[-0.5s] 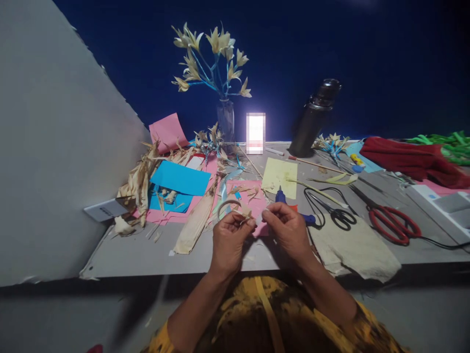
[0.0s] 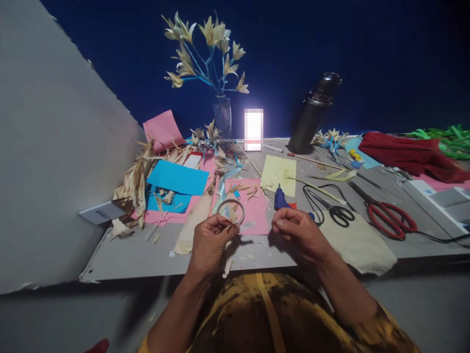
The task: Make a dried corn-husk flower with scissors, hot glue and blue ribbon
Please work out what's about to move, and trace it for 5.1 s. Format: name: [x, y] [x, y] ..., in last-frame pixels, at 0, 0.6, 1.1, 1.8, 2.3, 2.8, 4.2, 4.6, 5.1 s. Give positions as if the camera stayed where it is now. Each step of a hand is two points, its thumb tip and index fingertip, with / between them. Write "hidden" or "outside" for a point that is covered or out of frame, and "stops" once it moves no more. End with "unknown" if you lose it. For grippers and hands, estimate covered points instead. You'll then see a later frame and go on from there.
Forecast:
small corn-husk flower piece: [234, 227] [236, 224] [250, 230] [247, 221] [245, 214] [255, 214] [258, 210] [260, 209] [263, 213]
white tape strip: hidden [252, 236] [254, 229] [228, 239] [213, 243] [221, 249] [238, 249] [241, 248] [240, 252]
left hand: [243, 225]/[233, 230] [240, 222]/[230, 229] [250, 232]/[245, 237] [250, 225]/[241, 224] [256, 218]/[248, 220] [265, 222]/[259, 222] [259, 212]/[254, 213] [259, 213]/[256, 216] [262, 215]/[258, 219]
right hand: [271, 224]/[271, 224] [263, 225]/[264, 232] [261, 223]/[264, 226] [244, 247]/[237, 255] [254, 262]/[244, 261] [267, 216]/[267, 210] [269, 215]/[267, 213] [268, 220]/[260, 214] [274, 218]/[266, 217]

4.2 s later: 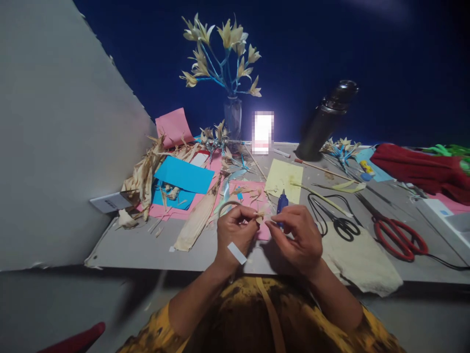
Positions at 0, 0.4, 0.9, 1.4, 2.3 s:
left hand: [261, 218]/[256, 218] [261, 219]/[258, 221] [264, 221]/[260, 225] [263, 218]/[257, 221] [274, 220]/[262, 221]

